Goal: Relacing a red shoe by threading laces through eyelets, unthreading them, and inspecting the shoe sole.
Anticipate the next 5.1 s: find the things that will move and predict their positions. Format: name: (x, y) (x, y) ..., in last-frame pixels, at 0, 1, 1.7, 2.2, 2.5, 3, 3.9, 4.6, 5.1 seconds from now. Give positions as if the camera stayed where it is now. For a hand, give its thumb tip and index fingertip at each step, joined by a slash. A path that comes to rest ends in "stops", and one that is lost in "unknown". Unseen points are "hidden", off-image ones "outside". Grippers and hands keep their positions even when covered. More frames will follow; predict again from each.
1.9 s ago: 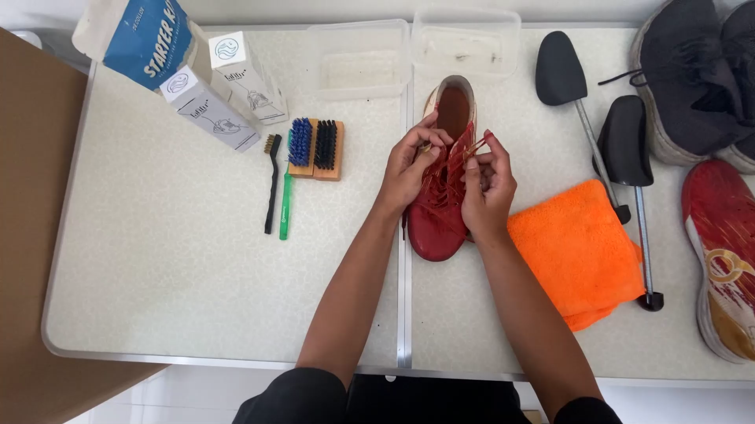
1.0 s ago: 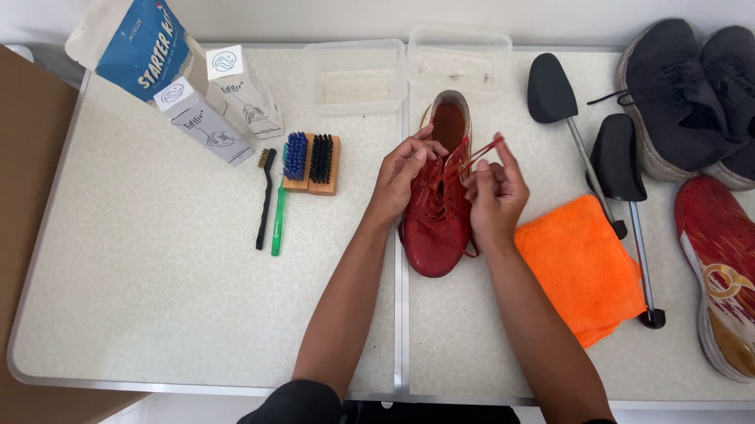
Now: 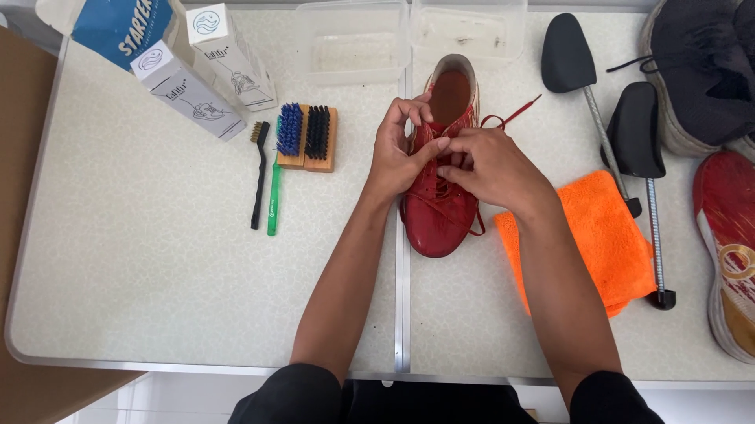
left hand: (449, 138)/(416, 126) (454, 141)/(431, 130) (459, 144)/(431, 133) (455, 143)/(439, 133) (453, 140)/(435, 133) (444, 139)/(435, 135) (454, 141)/(439, 132) (455, 141)/(441, 134) (454, 131)/(431, 119)
right hand: (440, 169)/(442, 166) (440, 180)/(449, 182) (466, 181)/(474, 187) (431, 188)/(428, 194) (468, 171)/(528, 170) (442, 167)/(451, 178) (464, 150)/(452, 147) (456, 162)/(474, 143) (470, 153)/(462, 135)

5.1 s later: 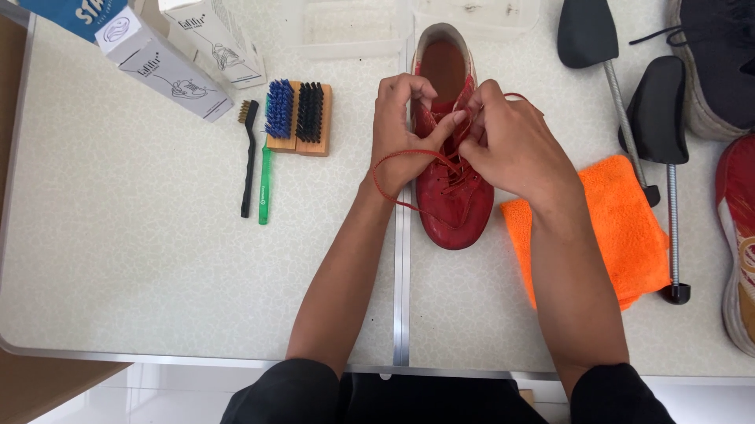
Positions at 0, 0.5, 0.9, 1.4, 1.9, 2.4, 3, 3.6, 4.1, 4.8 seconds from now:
red shoelace: (452, 168) (457, 168) (459, 171) (457, 174) (456, 171) (460, 171) (454, 170) (459, 167) (463, 165) (469, 163)
left hand: (461, 114)/(435, 100) (459, 115)/(457, 111) (463, 114)/(459, 111) (465, 115)/(458, 109) (465, 116)/(459, 109) (463, 116)/(458, 108) (464, 118)/(457, 109) (458, 115)/(447, 97) (462, 123)/(443, 113) (451, 143)/(446, 137)
right hand: (477, 139)/(470, 118) (477, 145)/(483, 152) (458, 157)/(476, 170) (477, 184)/(495, 197) (465, 154)/(476, 168) (465, 167)/(480, 181) (464, 154)/(482, 173) (465, 147)/(479, 164) (485, 142)/(471, 142) (484, 140)/(483, 148)

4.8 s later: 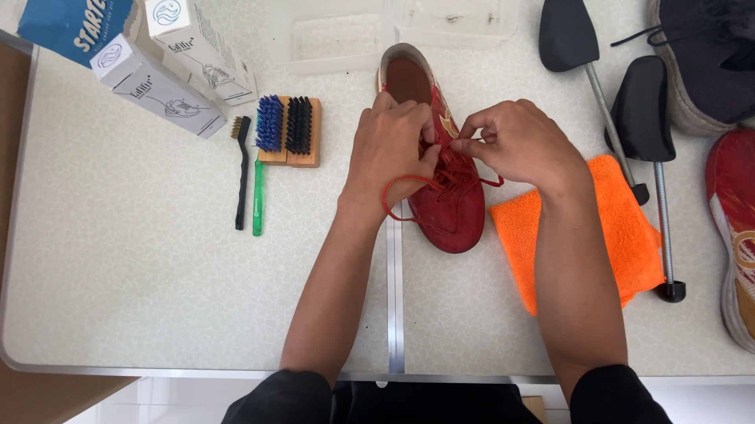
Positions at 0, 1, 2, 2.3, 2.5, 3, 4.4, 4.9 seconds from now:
red sneaker: (434, 150) (438, 148) (439, 148) (438, 148) (440, 148) (452, 124) (456, 145) (456, 139)
red shoelace: (452, 170) (462, 172) (462, 165) (464, 165) (467, 168) (469, 141) (458, 169) (463, 165)
left hand: (434, 150)/(429, 145) (451, 137)/(442, 139) (454, 146)/(446, 139) (453, 145)/(448, 139) (450, 145)/(440, 139) (460, 125)/(456, 134) (467, 128)/(463, 137) (466, 123)/(461, 133)
right hand: (465, 147)/(465, 154) (474, 136)/(468, 140) (477, 140)/(475, 144) (472, 139)/(473, 144) (476, 140)/(470, 144) (476, 112)/(472, 119) (465, 150)/(472, 151) (482, 138)/(481, 145)

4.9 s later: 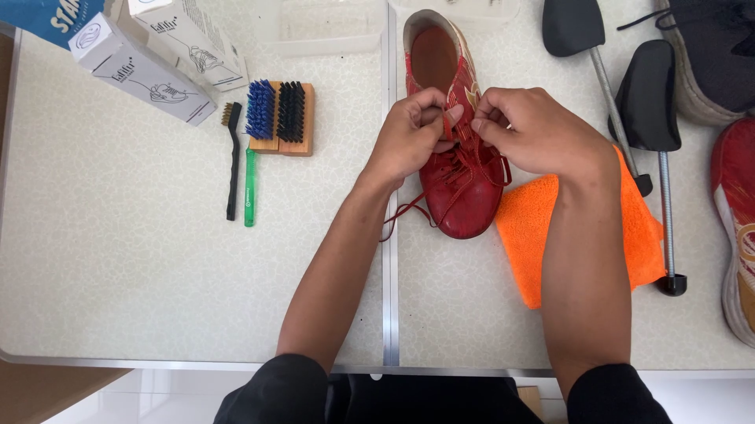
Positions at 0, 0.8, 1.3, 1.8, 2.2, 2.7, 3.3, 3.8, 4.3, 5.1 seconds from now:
left hand: (463, 109)/(457, 119) (455, 120)/(456, 128) (449, 115)/(461, 120) (445, 118)/(457, 120) (451, 123)/(456, 131) (455, 119)/(454, 131) (456, 116)/(463, 126) (459, 112)/(467, 119) (462, 118)/(469, 117) (444, 116)/(453, 122)
right hand: (478, 124)/(478, 132) (469, 126)/(470, 137) (463, 125)/(462, 135) (462, 123)/(457, 131) (458, 119)/(464, 126) (467, 127)/(469, 126) (477, 124)/(463, 131) (472, 118)/(463, 132) (469, 116)/(465, 129) (459, 132)/(452, 142)

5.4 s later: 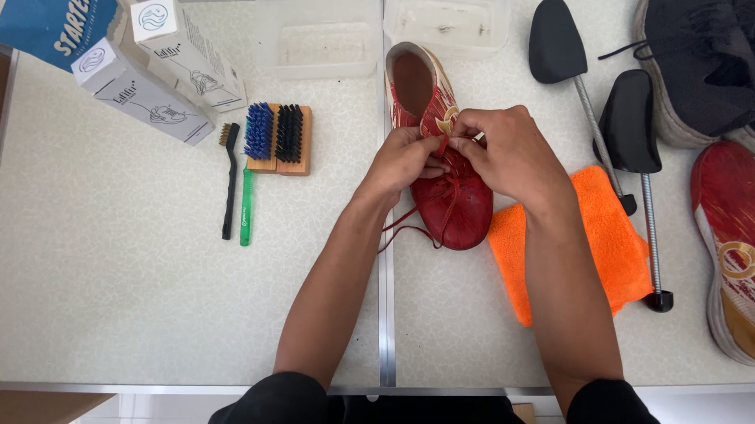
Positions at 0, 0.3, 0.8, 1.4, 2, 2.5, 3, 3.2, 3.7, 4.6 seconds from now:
red sneaker: (439, 147) (441, 146) (442, 148) (429, 150) (429, 149) (429, 143) (429, 141) (430, 141) (425, 143) (446, 166)
red shoelace: (448, 171) (451, 173) (452, 172) (432, 175) (433, 177) (435, 167) (439, 162) (442, 159) (440, 148) (438, 172)
left hand: (444, 140)/(454, 141) (452, 157)/(457, 144) (452, 153)/(457, 143) (413, 130)/(394, 107) (438, 145)/(440, 144) (435, 126)/(436, 125) (443, 135)/(442, 131) (445, 135)/(444, 128) (448, 167)/(441, 132) (430, 164)/(440, 158)
right hand: (457, 143)/(452, 146) (462, 139)/(456, 142) (462, 143)/(456, 144) (452, 145)/(448, 149) (451, 152)/(449, 157) (450, 138)/(446, 138) (461, 145)/(457, 136) (462, 149)/(461, 141) (444, 141)/(455, 149) (458, 177)/(447, 162)

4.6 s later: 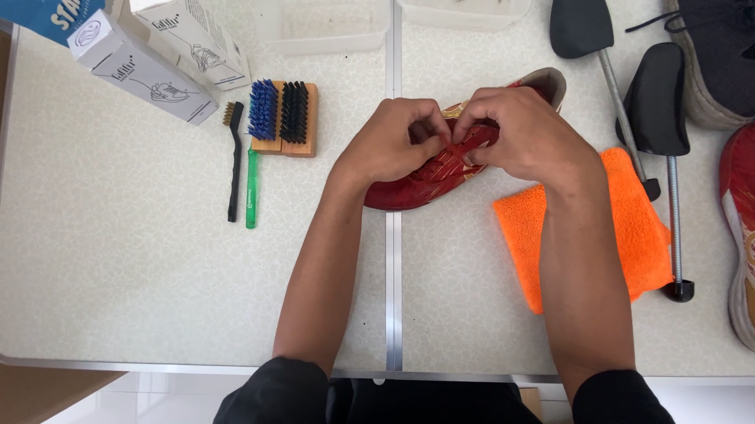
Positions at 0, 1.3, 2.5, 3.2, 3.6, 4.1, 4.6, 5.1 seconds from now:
red sneaker: (458, 146) (459, 145) (448, 144) (450, 127) stops
red shoelace: (449, 153) (439, 154) (427, 137) (478, 174) (442, 180) (442, 167) (440, 154) (434, 165)
left hand: (442, 144)/(451, 138) (443, 140)/(444, 136) (429, 139)/(425, 114) (423, 130)/(411, 125) (424, 135)/(419, 127) (428, 159)/(435, 152) (436, 131)/(444, 131) (433, 152)/(436, 134)
right hand: (470, 158)/(459, 142) (456, 162)/(449, 143) (460, 146)/(477, 156) (543, 160)/(544, 134) (467, 164)/(459, 156) (466, 133)/(464, 133) (465, 138)/(464, 145) (448, 157)/(452, 154)

